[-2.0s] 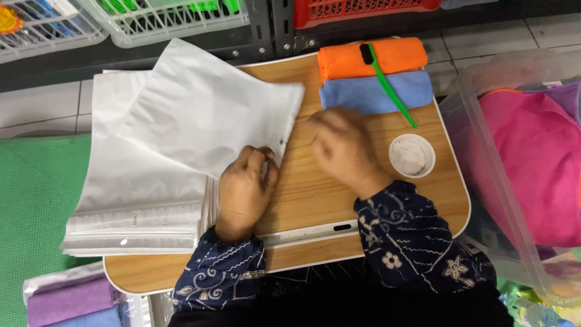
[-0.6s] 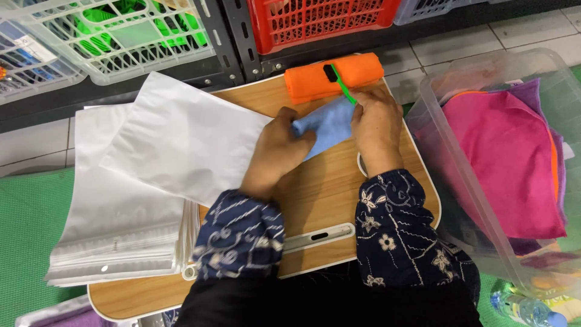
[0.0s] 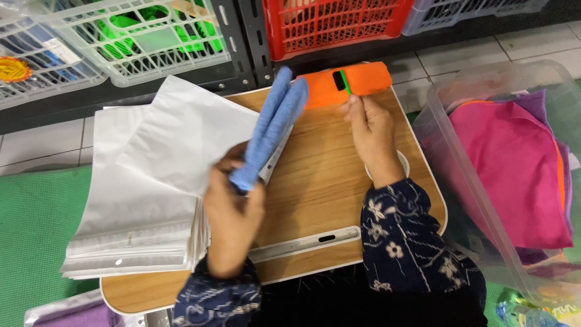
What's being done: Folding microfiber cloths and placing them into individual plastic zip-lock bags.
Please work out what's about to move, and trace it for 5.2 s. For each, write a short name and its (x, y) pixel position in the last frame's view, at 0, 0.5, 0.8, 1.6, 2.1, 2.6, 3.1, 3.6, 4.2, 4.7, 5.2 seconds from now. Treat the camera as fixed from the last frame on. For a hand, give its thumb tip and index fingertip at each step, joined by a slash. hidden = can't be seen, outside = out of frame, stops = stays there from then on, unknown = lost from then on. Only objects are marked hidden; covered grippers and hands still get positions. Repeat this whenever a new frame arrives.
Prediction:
folded blue cloth: (271, 127) (310, 130) (305, 139) (316, 151) (313, 156) (295, 194) (295, 197) (304, 199) (304, 191) (303, 194) (298, 199)
white zip-lock bag: (198, 141) (198, 141) (198, 141) (203, 140) (198, 136) (202, 138) (206, 139) (217, 135) (214, 136) (218, 133) (222, 136)
green brush: (348, 90) (358, 108) stops
left hand: (250, 184)/(239, 174) (319, 199)/(321, 189) (295, 178)/(279, 153) (261, 194)/(254, 186) (248, 190)/(240, 182) (253, 187)/(242, 184) (248, 184)/(242, 182) (252, 193)/(261, 184) (251, 193)/(258, 175) (249, 192)/(246, 163) (259, 197)/(261, 165)
right hand: (355, 98)/(341, 108) (320, 120)/(315, 108) (312, 126)/(306, 112) (309, 114)/(307, 119) (305, 124)/(300, 125) (281, 171)/(271, 170) (279, 173)/(271, 175) (283, 176)/(286, 184) (289, 167)/(283, 152) (293, 172)/(287, 163) (295, 187)/(281, 167)

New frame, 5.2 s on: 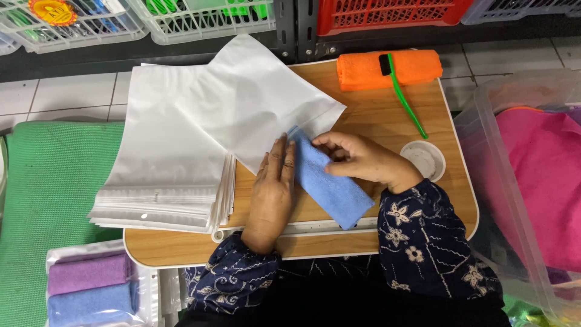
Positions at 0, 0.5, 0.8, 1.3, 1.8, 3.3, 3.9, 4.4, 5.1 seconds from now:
folded blue cloth: (327, 180) (313, 170) (322, 182) (297, 163) (276, 146) (234, 126) stops
folded orange cloth: (389, 69) (389, 69) (389, 69) (389, 69) (389, 69) (389, 69) (389, 69) (381, 70) (383, 80)
white zip-lock bag: (259, 105) (250, 116) (266, 123) (264, 136) (262, 144) (243, 135) (236, 108) stops
green brush: (401, 96) (401, 96) (401, 96) (401, 96) (401, 96) (401, 96) (400, 85) (398, 87) (433, 63)
left hand: (286, 173)/(294, 140) (288, 183)/(301, 147) (302, 191)/(319, 157) (307, 196)/(325, 166) (311, 199)/(333, 170) (290, 199)/(313, 170) (332, 179)/(344, 151) (348, 76)/(325, 69) (351, 88)/(334, 76)
right hand: (326, 167)/(313, 146) (323, 178)/(316, 146) (345, 204)/(336, 166) (340, 218)/(324, 185) (331, 192)/(321, 186) (317, 197)/(299, 192) (399, 101)/(409, 78) (404, 102)/(403, 91) (436, 93)/(438, 79)

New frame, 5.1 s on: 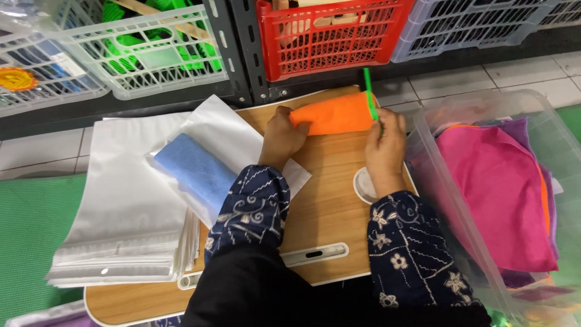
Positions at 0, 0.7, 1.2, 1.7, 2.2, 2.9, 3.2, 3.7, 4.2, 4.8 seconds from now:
folded orange cloth: (333, 114) (274, 152) (270, 151) (278, 150) (273, 149) (271, 144) (253, 133) (252, 131) (261, 136) (311, 150)
white zip-lock bag: (225, 161) (225, 161) (225, 161) (225, 161) (225, 161) (225, 161) (225, 161) (225, 161) (225, 161) (213, 160)
green brush: (370, 98) (347, 137) stops
left hand: (305, 124)/(290, 114) (245, 135)/(240, 114) (255, 137)/(252, 123) (235, 137)/(243, 131) (241, 143)/(237, 133) (262, 149)/(248, 124) (244, 141)/(220, 122) (246, 140)/(217, 122) (251, 145)/(230, 127) (278, 199)/(275, 166)
right hand: (377, 123)/(375, 112) (336, 135)/(342, 125) (278, 188)/(270, 138) (285, 189)/(273, 139) (286, 187)/(273, 133) (287, 184)/(277, 135) (291, 173)/(291, 119) (297, 159)/(295, 125) (290, 176)/(285, 135) (302, 160)/(303, 126)

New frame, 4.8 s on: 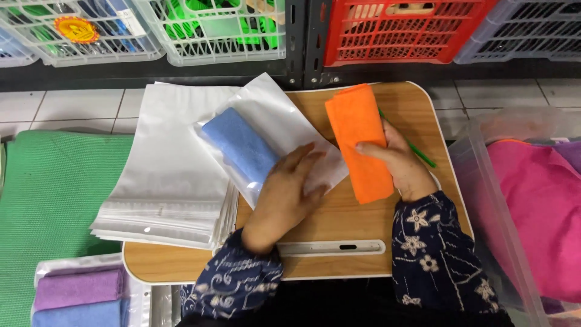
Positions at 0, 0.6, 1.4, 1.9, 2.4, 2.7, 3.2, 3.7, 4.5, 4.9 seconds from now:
folded orange cloth: (360, 144) (391, 188) (362, 234) (359, 217) (347, 207) (346, 206) (335, 198) (309, 166) (288, 145) (280, 134)
white zip-lock bag: (268, 139) (268, 164) (262, 171) (262, 173) (269, 180) (268, 182) (264, 188) (269, 188) (263, 188) (256, 182)
left hand: (322, 188)/(324, 154) (305, 215)/(312, 203) (300, 212)/(316, 185) (299, 213)/(321, 187) (309, 223)/(334, 201) (314, 226)/(336, 203) (326, 228)/(336, 212) (324, 225)/(340, 203) (324, 223)/(338, 204) (319, 222)/(333, 202)
right hand: (353, 152)/(357, 117) (393, 201)/(388, 160) (362, 245)/(350, 207) (353, 229)/(347, 193) (349, 208)/(365, 187) (363, 222)/(381, 200) (347, 274)/(343, 245) (336, 227)/(327, 215) (321, 211)/(314, 197) (319, 224)/(309, 208)

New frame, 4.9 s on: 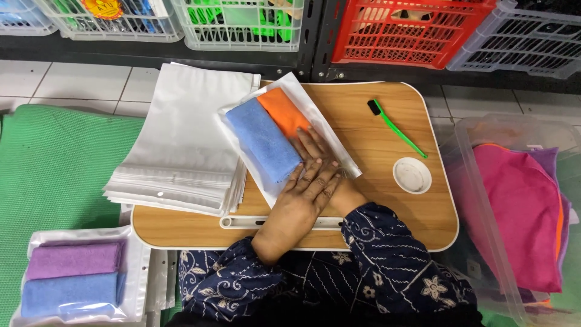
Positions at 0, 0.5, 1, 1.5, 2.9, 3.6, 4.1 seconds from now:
folded orange cloth: (289, 120) (299, 133) stops
white zip-lock bag: (285, 139) (291, 145) (299, 160) (300, 156) (316, 141) stops
left hand: (326, 196)/(340, 177) (322, 207)/(341, 187) (294, 146)/(283, 112) (297, 148)/(284, 121) (321, 225)/(318, 199) stops
right hand: (323, 202)/(314, 187) (334, 226)/(320, 205) (309, 128)/(301, 106) (303, 141)/(298, 118) (342, 204)/(336, 197) (339, 207)/(333, 200) (348, 204)/(342, 193)

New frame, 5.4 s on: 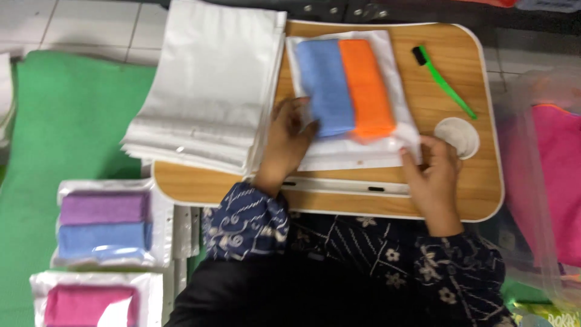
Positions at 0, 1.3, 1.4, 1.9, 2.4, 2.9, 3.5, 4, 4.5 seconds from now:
folded blue cloth: (325, 87) outside outside outside hidden hidden hidden hidden hidden
folded orange cloth: (367, 89) (44, 313) (54, 308) (44, 313) hidden hidden hidden hidden hidden
white zip-lock bag: (350, 102) outside (58, 326) outside hidden hidden hidden hidden hidden
pink cloth: (561, 186) (561, 186) (561, 186) (561, 186) (561, 186) (561, 186) (534, 166) outside outside
left hand: (316, 123)/(307, 100) outside outside outside (401, 247)/(405, 200) outside outside outside outside
right hand: (402, 155)/(419, 140) (116, 289)/(108, 278) (127, 282)/(121, 272) (126, 291)/(117, 281) (394, 219)/(385, 204) (570, 214)/(566, 209) outside outside outside

